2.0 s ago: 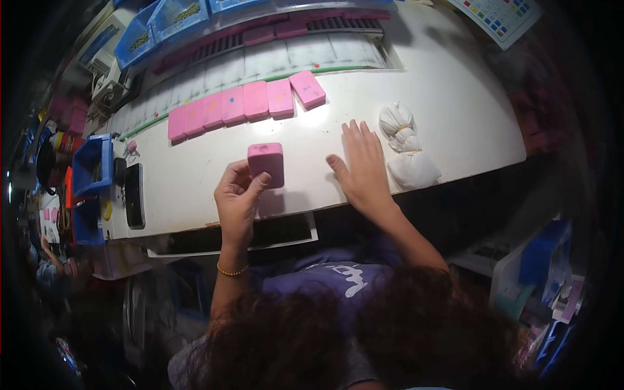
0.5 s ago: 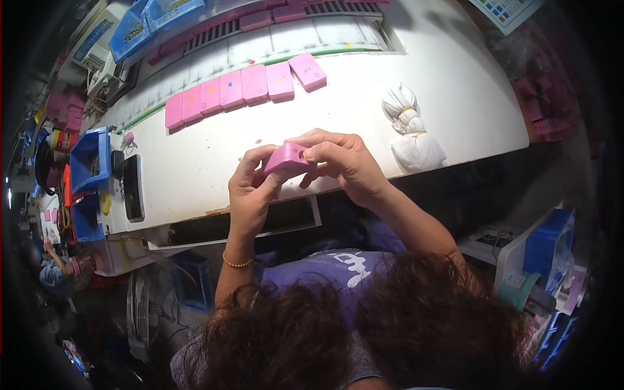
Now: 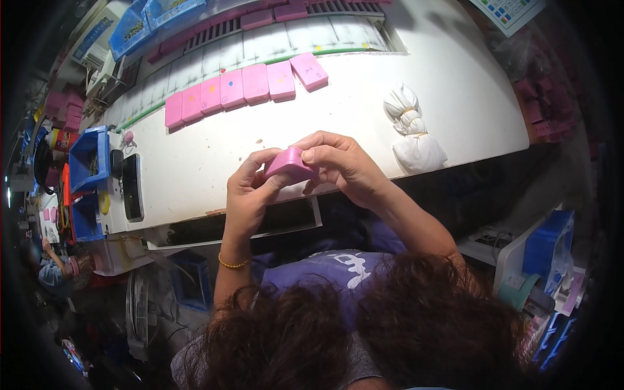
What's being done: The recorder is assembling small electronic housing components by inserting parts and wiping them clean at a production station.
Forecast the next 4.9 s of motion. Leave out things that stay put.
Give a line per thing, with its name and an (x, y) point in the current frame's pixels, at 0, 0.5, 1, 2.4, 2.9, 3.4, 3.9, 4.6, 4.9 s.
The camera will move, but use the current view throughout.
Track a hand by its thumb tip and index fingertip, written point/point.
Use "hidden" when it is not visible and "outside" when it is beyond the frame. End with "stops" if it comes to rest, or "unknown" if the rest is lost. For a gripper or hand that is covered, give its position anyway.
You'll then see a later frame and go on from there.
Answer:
pink rubber mold: (291, 165) (295, 170) (285, 147) (302, 158) (297, 161) (298, 159) (298, 157) (282, 159) (296, 166)
small olive-green molded part with stem: hidden hidden hidden hidden hidden hidden (292, 158) (275, 143) (290, 151)
left hand: (287, 175)/(283, 154) (293, 181)/(293, 161) (285, 155)/(280, 143) (313, 170)/(295, 144) (317, 172)/(296, 147) (312, 175)/(294, 145) (311, 174)/(294, 147) (234, 127)/(292, 125) (254, 128)/(309, 136)
right hand: (307, 150)/(294, 153) (301, 154)/(293, 155) (306, 162)/(301, 136) (311, 172)/(306, 135) (289, 142)/(282, 134) (306, 147)/(287, 128) (320, 142)/(302, 125) (311, 200)/(315, 144) (324, 145)/(316, 127)

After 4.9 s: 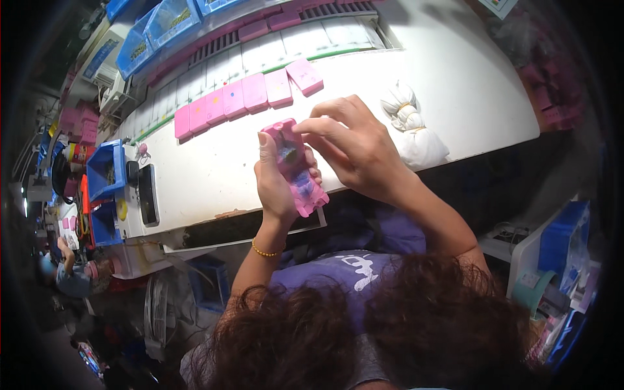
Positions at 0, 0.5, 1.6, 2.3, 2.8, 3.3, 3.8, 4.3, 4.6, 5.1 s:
pink rubber mold: (294, 168) (304, 171) (309, 153) (312, 169) (321, 154) (318, 159) (318, 173) (283, 176) (288, 172) (297, 169)
small olive-green molded part with stem: (288, 154) hidden hidden (316, 154) (333, 152) (330, 155) (350, 162) (340, 125) (347, 122) (347, 122)
left hand: (252, 134)/(306, 139) (272, 137)/(311, 143) (307, 148)/(313, 158) (336, 167)/(333, 154) (336, 165)/(334, 147) (328, 171)/(327, 152) (331, 179)/(330, 160) (295, 164)/(293, 159) (283, 149)/(292, 145) (265, 136)/(305, 140)
right hand: (318, 147)/(307, 130) (317, 142)/(309, 130) (329, 140)/(327, 137) (318, 124)/(313, 133) (321, 108)/(322, 134) (334, 131)/(315, 117) (345, 152)/(339, 149) (337, 119)/(341, 112) (299, 192)/(304, 213) (398, 115)/(401, 88)

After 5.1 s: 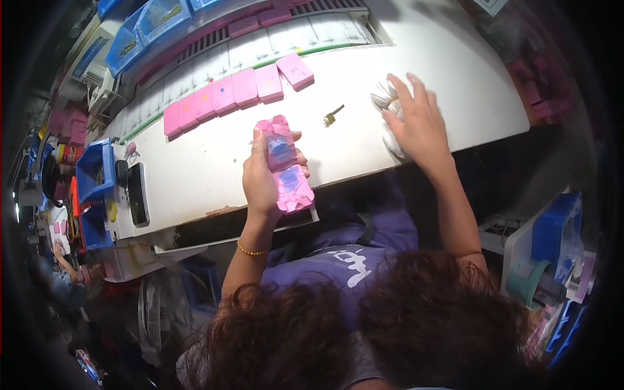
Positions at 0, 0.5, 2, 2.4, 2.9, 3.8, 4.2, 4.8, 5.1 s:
pink rubber mold: (285, 165) (302, 181) (328, 176) (326, 170) (267, 154) (266, 148) (259, 135) stops
small olive-green molded part with stem: (330, 119) (330, 119) (330, 119) (330, 119) (331, 116) (297, 93) (263, 118) (248, 112) (235, 118)
tied white cloth pouch: (392, 119) (314, 138) (413, 100) stops
left hand: (252, 133)/(292, 136) (267, 136)/(307, 141) (313, 148)/(323, 159) (313, 149)/(323, 151) (257, 140)/(260, 141) (282, 156)/(272, 140) (301, 145)/(296, 134) (288, 136)/(288, 130) (276, 132)/(279, 122)
right hand: (385, 109)/(388, 82) (336, 167)/(307, 151) (328, 155)/(321, 154) (330, 142)/(322, 149) (345, 117)/(343, 105) (332, 119)/(333, 113) (308, 138)/(309, 128) (305, 135)/(303, 126) (298, 137)/(296, 126)

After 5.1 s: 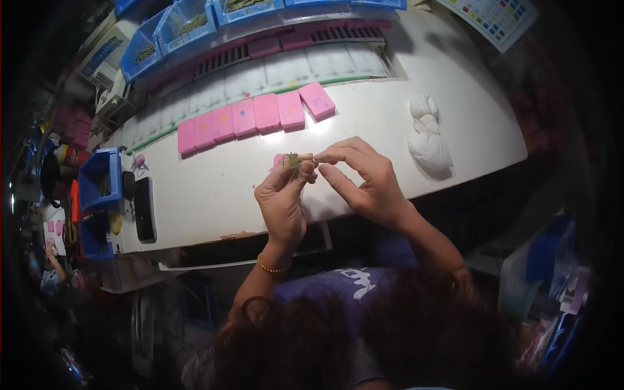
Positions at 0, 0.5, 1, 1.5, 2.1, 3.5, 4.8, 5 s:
small olive-green molded part with stem: (291, 161) (295, 174) (304, 176) (292, 171) (285, 170) (294, 176) (314, 151) (317, 123)
left hand: (304, 166)/(306, 154) (307, 179)/(306, 170) (313, 181)/(311, 172) (305, 176)/(304, 167) (296, 176)/(296, 166) (303, 181)/(305, 170) (310, 178)/(306, 169) (295, 183)/(296, 169)
right hand: (327, 172)/(325, 162) (327, 182)/(325, 175) (327, 180)/(325, 176) (326, 182)/(322, 178) (322, 221)/(317, 211) (328, 185)/(321, 168) (339, 154)/(339, 143) (339, 125)/(338, 120)

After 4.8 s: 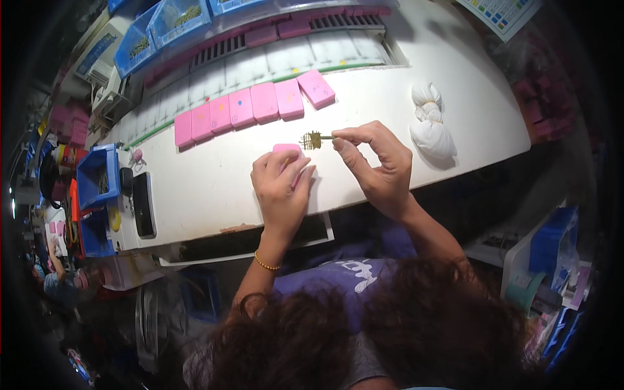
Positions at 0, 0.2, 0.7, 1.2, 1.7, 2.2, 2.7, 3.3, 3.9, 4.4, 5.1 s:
pink rubber mold: (288, 158) (284, 158) (268, 159) (207, 137) (190, 121) (170, 100) (170, 100) (170, 100) (170, 100) (170, 100) hidden
pink rubber mold: (316, 89) (316, 89) (316, 89) (316, 89) (316, 89) (353, 125) (355, 154) (343, 171) (349, 172) (351, 176) (346, 177)
small olive-green molded part with stem: (312, 140) (315, 113) hidden hidden hidden hidden hidden hidden hidden hidden hidden
left hand: (309, 169)/(305, 159) (294, 174)/(294, 159) (294, 174)/(268, 143) (237, 138)/(215, 123) (216, 78)/(189, 72) (352, 149)/(350, 104) (354, 165)/(348, 141) (360, 182)/(339, 153) (364, 187)/(350, 157) (355, 187)/(345, 159) (349, 188)/(337, 159)
right hand: (338, 143)/(338, 132) (337, 113)/(337, 109) outside (379, 154)/(378, 148) (381, 161)/(380, 153) (373, 157)/(369, 144) (349, 170)/(344, 154) (356, 192)/(347, 160) (357, 165)/(346, 149) (355, 195)/(351, 157) (344, 154)/(330, 146)

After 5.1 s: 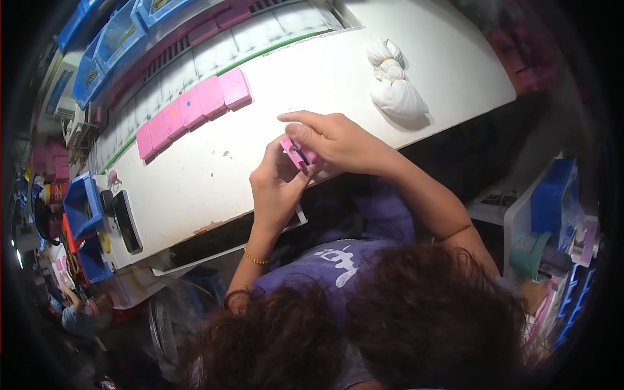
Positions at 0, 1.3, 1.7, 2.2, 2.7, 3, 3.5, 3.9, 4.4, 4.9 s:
pink rubber mold: (298, 154) (276, 168) (282, 172) (285, 170) (291, 158) (290, 148) (289, 155) (292, 167) (283, 173) (254, 167)
small olive-green molded part with stem: hidden (264, 154) (270, 155) (277, 156) (290, 147) (298, 145) (294, 150) (297, 153) (300, 97) (306, 102)
left hand: (311, 164)/(293, 136) (230, 134)/(283, 134) (247, 136)/(285, 135) (255, 133)/(291, 141) (311, 152)/(305, 145) (311, 160)/(301, 141) (305, 161)/(297, 146) (308, 169)/(302, 151) (300, 166)/(292, 159) (240, 139)/(261, 139)
right hand: (292, 130)/(282, 124) (303, 138)/(296, 115) (293, 136)/(279, 127) (285, 134)/(281, 129) (292, 103)/(291, 118) (286, 107)/(295, 132) (305, 128)/(281, 115) (305, 140)/(295, 135) (310, 100)/(306, 95) (266, 188)/(275, 203)

